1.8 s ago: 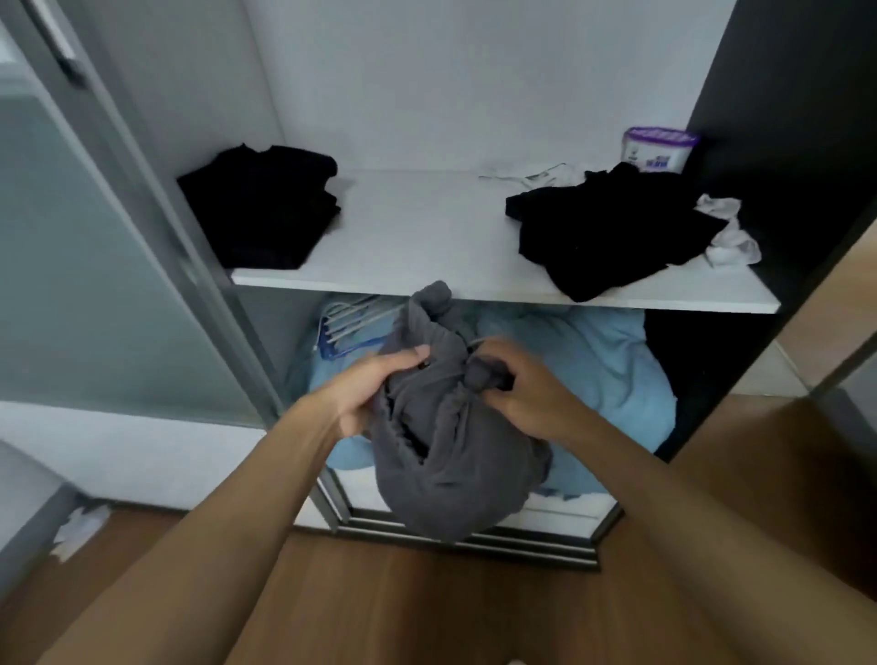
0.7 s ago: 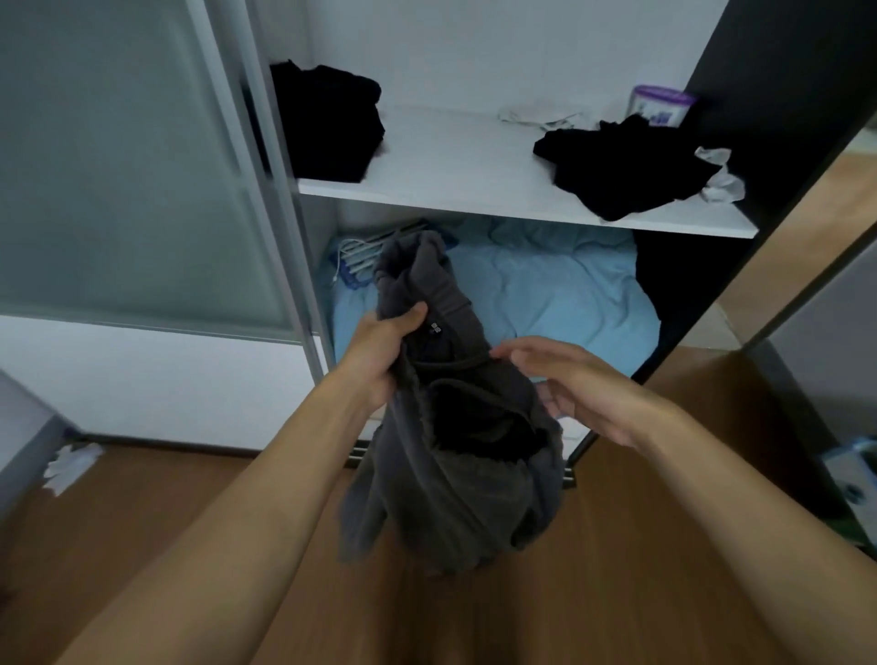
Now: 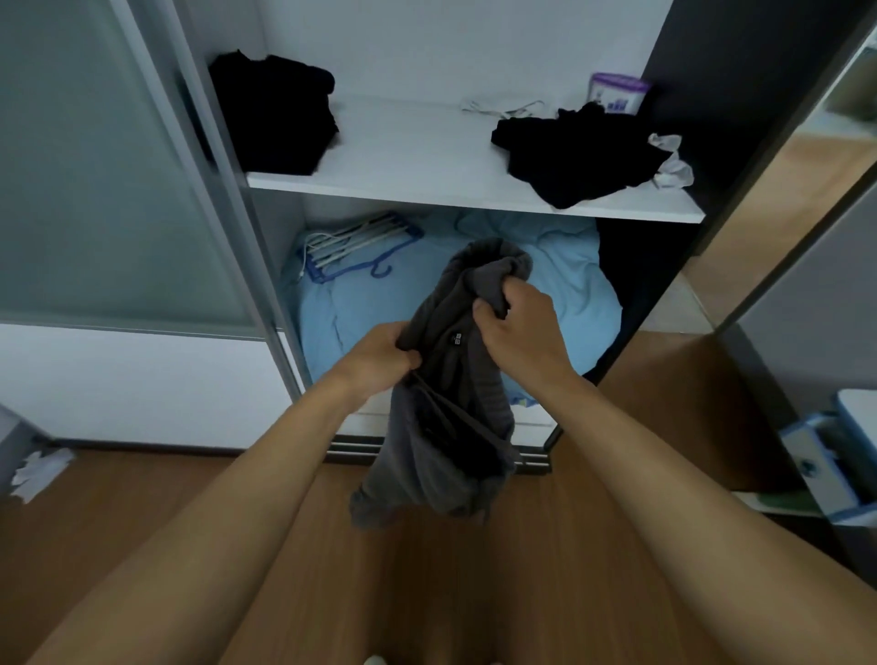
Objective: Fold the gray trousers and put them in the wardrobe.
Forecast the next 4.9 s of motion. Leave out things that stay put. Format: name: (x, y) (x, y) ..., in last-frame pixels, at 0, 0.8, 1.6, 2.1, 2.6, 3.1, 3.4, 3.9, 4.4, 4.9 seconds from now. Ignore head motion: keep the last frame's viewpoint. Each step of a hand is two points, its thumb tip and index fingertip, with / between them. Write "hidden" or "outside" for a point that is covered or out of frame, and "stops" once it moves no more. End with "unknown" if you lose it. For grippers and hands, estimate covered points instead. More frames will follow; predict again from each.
gray trousers: (452, 391) (455, 426) (421, 427) (474, 439) (471, 454) (438, 421) (439, 429) (442, 456) (462, 441) (471, 443)
left hand: (412, 361)/(436, 348) (444, 309)/(459, 315) (388, 401)/(378, 407) (341, 433)/(356, 422) (381, 451)/(377, 449) (304, 344)/(310, 328) (310, 348)/(307, 311) (383, 335)/(407, 318) (479, 326)/(460, 294) (414, 372)/(425, 372)
right hand: (480, 299)/(493, 318) (506, 417)/(524, 385) (494, 327)/(483, 331) (541, 322)/(532, 318) (567, 337)/(538, 315) (591, 388)/(584, 382) (579, 368)/(574, 352) (534, 354)/(500, 343) (495, 351)/(467, 320) (520, 344)/(513, 320)

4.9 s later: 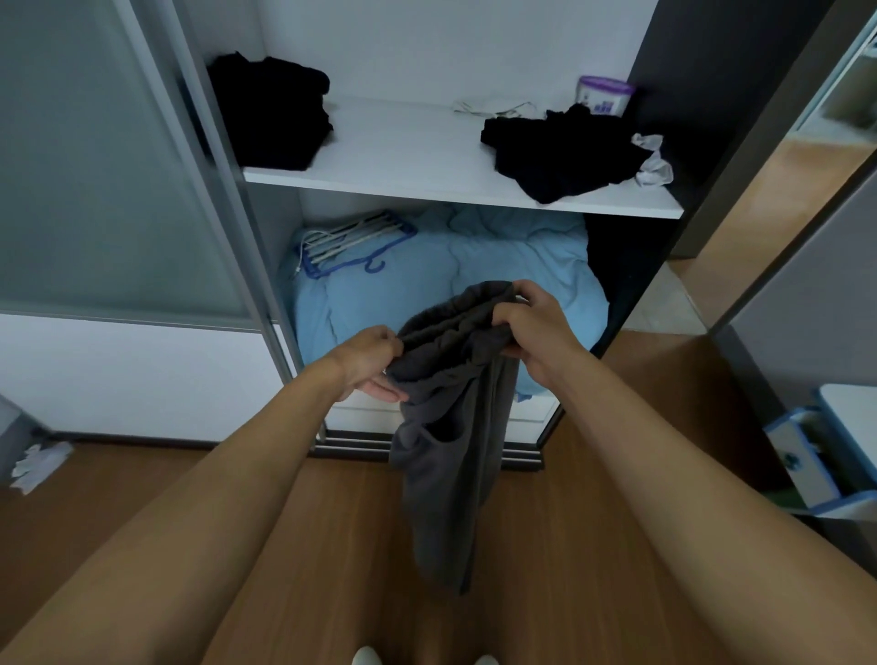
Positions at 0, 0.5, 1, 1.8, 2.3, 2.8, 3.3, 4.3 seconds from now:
gray trousers: (449, 418) (453, 398) (444, 349) (483, 366) (489, 353) (489, 383) (466, 436) (484, 437)
left hand: (398, 352)/(408, 353) (404, 326)/(407, 318) (414, 279)/(424, 251) (449, 270)/(460, 266) (474, 264)/(480, 263) (473, 332)/(477, 312) (439, 376)/(448, 388) (477, 422)/(465, 420)
right hand: (495, 324)/(488, 301) (516, 322)/(503, 288) (507, 287)/(509, 270) (543, 250)/(531, 256) (550, 296)/(535, 297) (588, 279)/(546, 294) (504, 354)/(493, 360) (496, 383)/(492, 382)

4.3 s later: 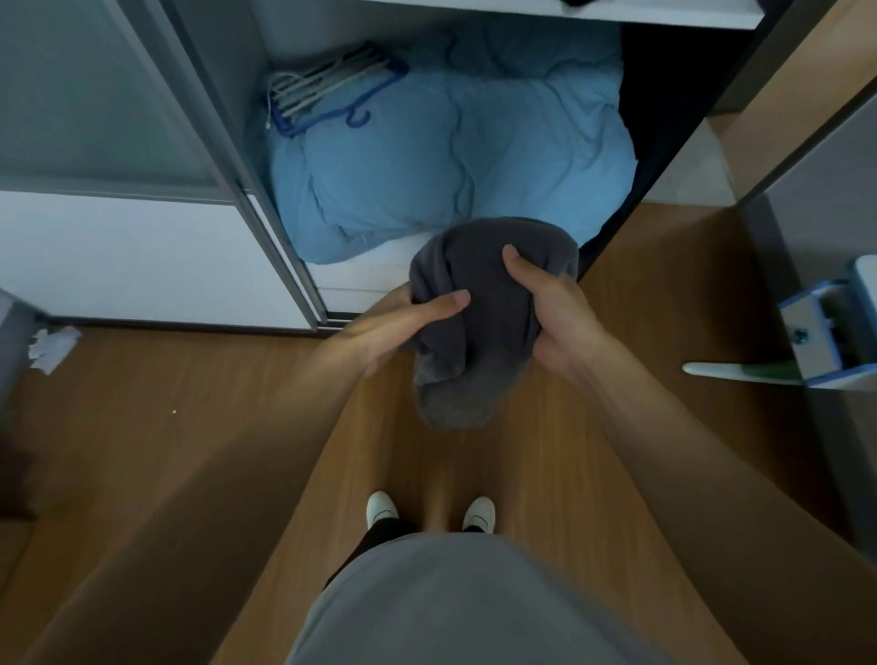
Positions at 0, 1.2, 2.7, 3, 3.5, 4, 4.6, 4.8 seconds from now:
gray trousers: (482, 313) (468, 320) (434, 309) (444, 306) (460, 313) (456, 277) (461, 290) (471, 270)
left hand: (474, 295)/(461, 295) (427, 240)/(439, 244) (368, 235)/(372, 244) (390, 240)/(399, 219) (413, 255)/(420, 242) (426, 233)/(419, 181) (438, 217)/(448, 203) (450, 171)/(465, 159)
right hand: (499, 250)/(494, 250) (515, 243)/(501, 245) (469, 242)/(480, 248) (491, 241)/(534, 207) (515, 262)/(512, 217) (534, 221)/(529, 193) (565, 238)/(551, 231) (569, 212)/(532, 222)

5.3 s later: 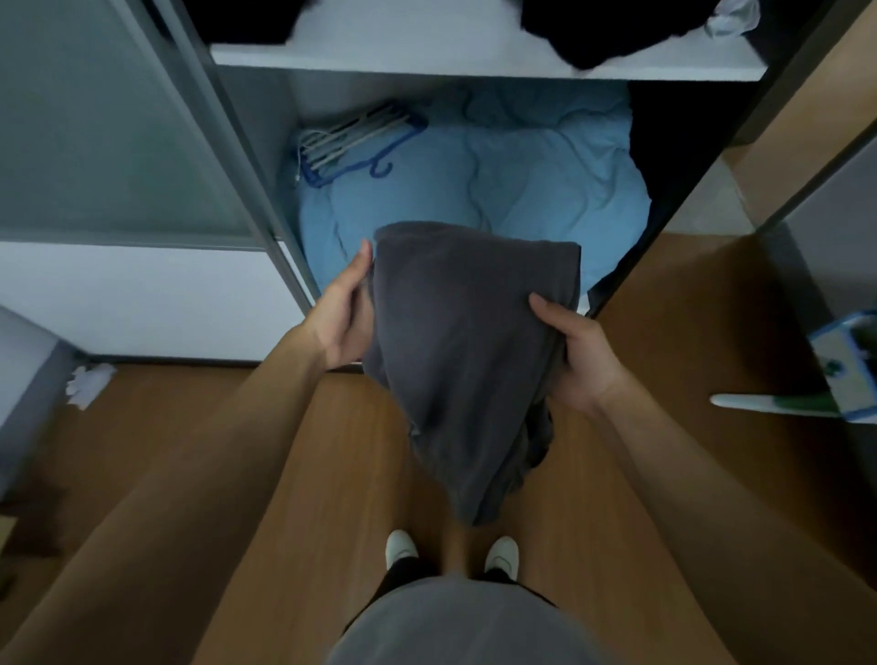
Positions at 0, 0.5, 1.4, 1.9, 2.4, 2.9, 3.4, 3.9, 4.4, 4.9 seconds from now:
gray trousers: (466, 354) (506, 396) (550, 379) (552, 396) (456, 346) (378, 206) outside outside outside outside
left hand: (366, 240)/(413, 261) (445, 352)/(452, 336) (523, 355)/(485, 322) (506, 346)/(532, 318) (415, 297)/(438, 282) (340, 234)/(355, 160) outside outside outside outside
right hand: (526, 298)/(504, 299) (563, 306)/(541, 316) (602, 347)/(596, 312) (611, 379)/(588, 335) (512, 340)/(522, 326) (423, 179)/(425, 164) outside outside outside outside

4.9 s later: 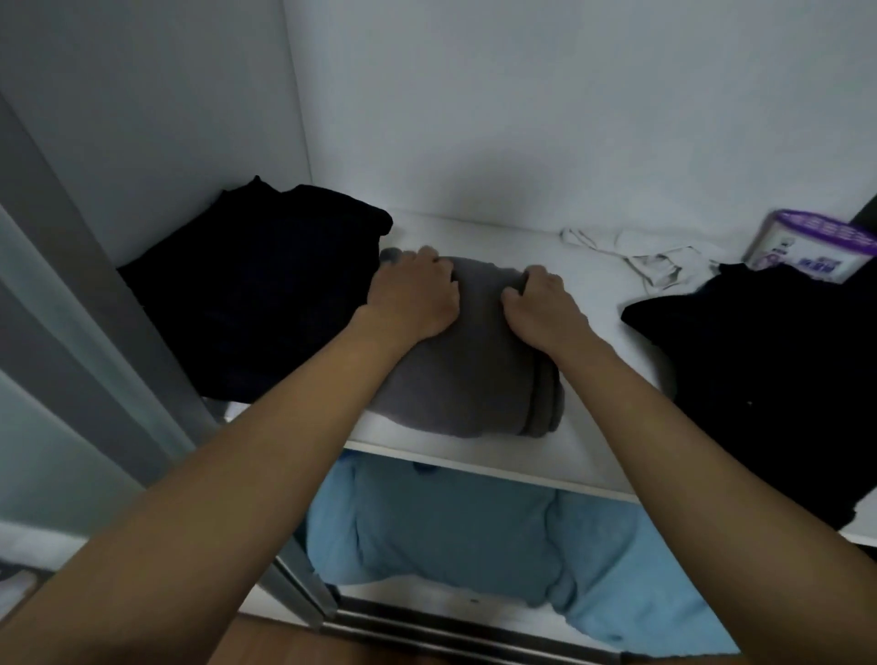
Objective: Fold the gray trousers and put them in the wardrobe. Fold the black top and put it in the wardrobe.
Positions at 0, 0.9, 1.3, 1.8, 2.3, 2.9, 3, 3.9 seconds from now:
gray trousers: (473, 354) (439, 347) stops
black top: (770, 384) (770, 384) (817, 383) (827, 415) (874, 467) outside outside outside
left hand: (451, 277)/(438, 269) (666, 324)/(652, 284) (739, 355)/(758, 334) (746, 435)/(844, 440) (702, 569)/(726, 556) outside outside outside
right hand: (509, 291)/(525, 277) (780, 348)/(794, 315) (795, 456)/(784, 426) (865, 369)/(848, 327) outside outside outside outside

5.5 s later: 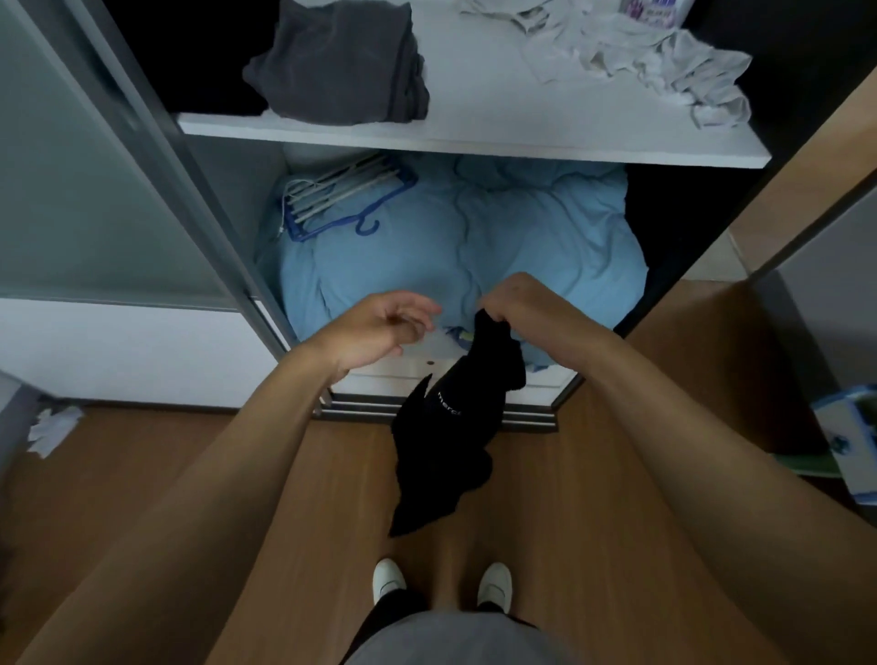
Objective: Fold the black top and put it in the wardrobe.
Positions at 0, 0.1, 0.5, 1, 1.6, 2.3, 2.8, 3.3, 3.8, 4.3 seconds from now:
black top: (452, 425) (461, 430) (493, 447) (474, 483) (459, 418) (479, 444) (487, 465) (465, 414) (479, 448) (474, 480)
left hand: (419, 329)/(441, 315) (433, 346)/(457, 320) (479, 381)/(498, 358) (450, 417)/(454, 429) (494, 367)/(487, 393) (395, 369)/(379, 401) (400, 447)/(385, 433) (451, 383)/(453, 399) (490, 407)/(483, 415) (491, 398)/(496, 408)
right hand: (489, 310)/(500, 321) (478, 326)/(490, 342) (488, 361)/(491, 383) (524, 383)/(513, 406) (463, 407)/(467, 412) (506, 388)/(521, 416) (546, 396)/(562, 397) (520, 385)/(507, 400) (494, 390)/(485, 406) (529, 379)/(521, 369)

